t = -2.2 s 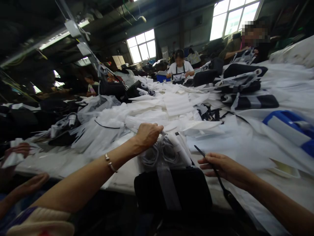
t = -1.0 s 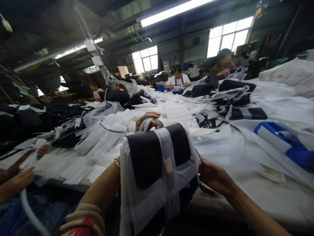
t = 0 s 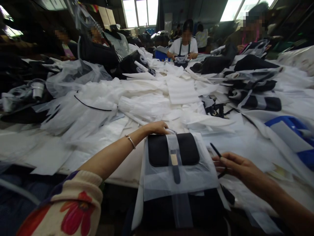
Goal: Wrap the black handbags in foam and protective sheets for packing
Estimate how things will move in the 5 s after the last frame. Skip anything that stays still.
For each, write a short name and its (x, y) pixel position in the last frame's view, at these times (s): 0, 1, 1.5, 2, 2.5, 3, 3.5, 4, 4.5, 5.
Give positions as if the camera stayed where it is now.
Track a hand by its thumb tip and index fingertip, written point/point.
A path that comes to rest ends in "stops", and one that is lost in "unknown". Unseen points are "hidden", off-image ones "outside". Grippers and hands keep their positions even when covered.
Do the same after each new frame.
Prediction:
black handbag wrapped in translucent sheets: (177, 177) (175, 162) (177, 151) (175, 150) (170, 153) (172, 152) (172, 151) (171, 152) (172, 153) (172, 149)
black leather tag with strap: (226, 191) hidden hidden hidden hidden (177, 126) (172, 119) (171, 117) (178, 111) (178, 116)
left hand: (171, 135)/(167, 135) (166, 133)/(172, 127) (148, 131)/(149, 132) (148, 131)/(155, 124) (166, 130)/(170, 130) (168, 125)/(169, 126) (164, 127)/(168, 126) (162, 129)/(167, 128) (162, 130)/(162, 130) (162, 132)/(162, 132)
right hand: (220, 158)/(219, 162) (173, 133)/(172, 134) (172, 135)/(175, 136) (170, 132)/(170, 132) (171, 130)/(167, 130) (182, 128)/(176, 126) (176, 115)/(172, 113) (174, 116)/(172, 114) (175, 114)/(177, 115) (175, 118)/(177, 117)

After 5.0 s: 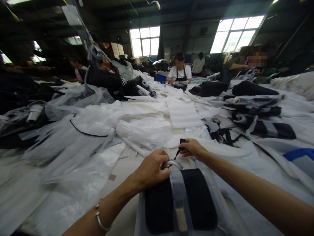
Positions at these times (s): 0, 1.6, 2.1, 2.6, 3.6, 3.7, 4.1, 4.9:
black leather tag with strap: (182, 144) (170, 155) (170, 156) (173, 156) (166, 154) (169, 153) (170, 158) (175, 170)
right hand: (179, 146)/(181, 145) (171, 166)/(169, 157) (170, 168)/(170, 161) (174, 162)/(178, 166) (180, 160)/(176, 160) (178, 158)/(173, 149) (173, 160)/(170, 156) (180, 166)/(173, 168)

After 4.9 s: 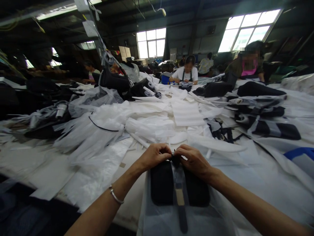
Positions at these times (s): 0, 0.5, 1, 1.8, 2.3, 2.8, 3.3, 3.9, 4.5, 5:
black leather tag with strap: (175, 159) (176, 159) (173, 153) (174, 148) (175, 163) (176, 179) (180, 176) (178, 178) (174, 178) (174, 179)
left hand: (171, 155)/(172, 155) (169, 157)/(172, 155) (168, 153)/(171, 148) (174, 159)/(177, 156) (184, 170)/(195, 156) unknown
right hand: (180, 156)/(174, 158) (183, 157)/(175, 157) (181, 154)/(179, 155) (175, 147)/(172, 147) (183, 177)/(173, 178) (183, 184)/(176, 184) (187, 185)/(183, 185) (186, 209)/(184, 213) (226, 197)/(227, 177) (238, 177)/(235, 176)

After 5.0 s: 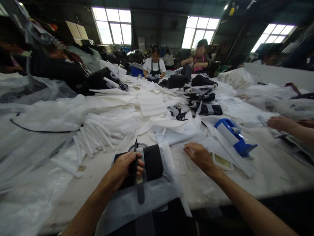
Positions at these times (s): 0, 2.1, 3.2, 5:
black leather tag with strap: (133, 165) (132, 159) (134, 161) (132, 157)
small white translucent sheet: hidden (170, 130) (213, 137) (137, 183)
left hand: (139, 152)/(141, 157) (141, 155)/(136, 154) (139, 154)/(139, 157) (128, 167)/(129, 175)
right hand: (185, 149)/(184, 148) (157, 118)/(159, 118) (228, 120)/(223, 124) unknown

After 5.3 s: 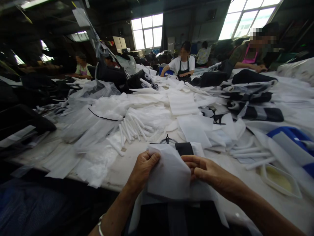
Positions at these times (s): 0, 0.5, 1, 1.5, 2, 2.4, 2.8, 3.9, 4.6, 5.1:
black leather tag with strap: (167, 143) (167, 141) (167, 142) (168, 141) (169, 140) (169, 140) (169, 140) (165, 143) (164, 148) (167, 155)
small white translucent sheet: (169, 172) (173, 174) (178, 173) (185, 172) (189, 171) (170, 169) (174, 178) (174, 198) (161, 159) (160, 160)
small white translucent sheet: hidden hidden hidden (192, 177) (200, 183) (233, 129) (232, 131) (231, 140) stops
left hand: (160, 154)/(162, 155) (159, 155)/(163, 154) (162, 158)/(161, 161) (163, 153)/(161, 157) (182, 152)/(183, 154) (164, 150)/(164, 145) (177, 163)/(180, 148) (164, 150)/(163, 147) (165, 150)/(161, 157) (153, 136)/(149, 146)
right hand: (192, 167)/(180, 158) (184, 168)/(176, 170) (179, 165)/(179, 163) (186, 164)/(186, 159) (199, 163)/(199, 160) (230, 136)/(243, 130) (218, 131)/(216, 127) (178, 181)/(176, 191) (168, 142)/(164, 142) (165, 145)/(164, 143)

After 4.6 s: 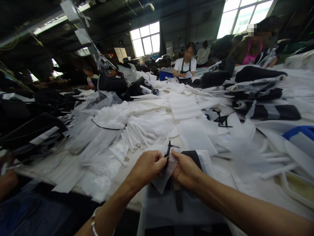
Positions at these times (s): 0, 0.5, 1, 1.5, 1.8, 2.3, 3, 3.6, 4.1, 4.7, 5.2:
black leather tag with strap: (167, 157) (171, 166) (168, 165) (167, 164) (165, 163) (162, 160) (164, 161) (167, 160) (166, 160) (164, 157) (157, 158)
small white translucent sheet: (164, 170) (164, 171) (164, 168) (164, 163) (163, 164) (161, 159) (162, 159) (166, 157) (162, 156) (163, 154) (158, 154)
left hand: (167, 161)/(164, 169) (155, 145)/(151, 155) (163, 148)/(156, 153) (161, 156)/(156, 163) (163, 156)/(160, 152) (164, 164)/(161, 148) (166, 167)/(158, 147) (179, 182)/(172, 164) (162, 172)/(164, 160) (162, 161)/(163, 163) (155, 157)/(151, 150)
right hand: (171, 150)/(166, 151) (168, 154)/(167, 153) (165, 154)/(165, 151) (166, 154)/(166, 151) (167, 155)/(166, 151) (177, 165)/(174, 144) (176, 157)/(173, 161) (174, 152)/(170, 152) (173, 154)/(171, 153) (174, 152)/(171, 153) (166, 148)/(166, 146)

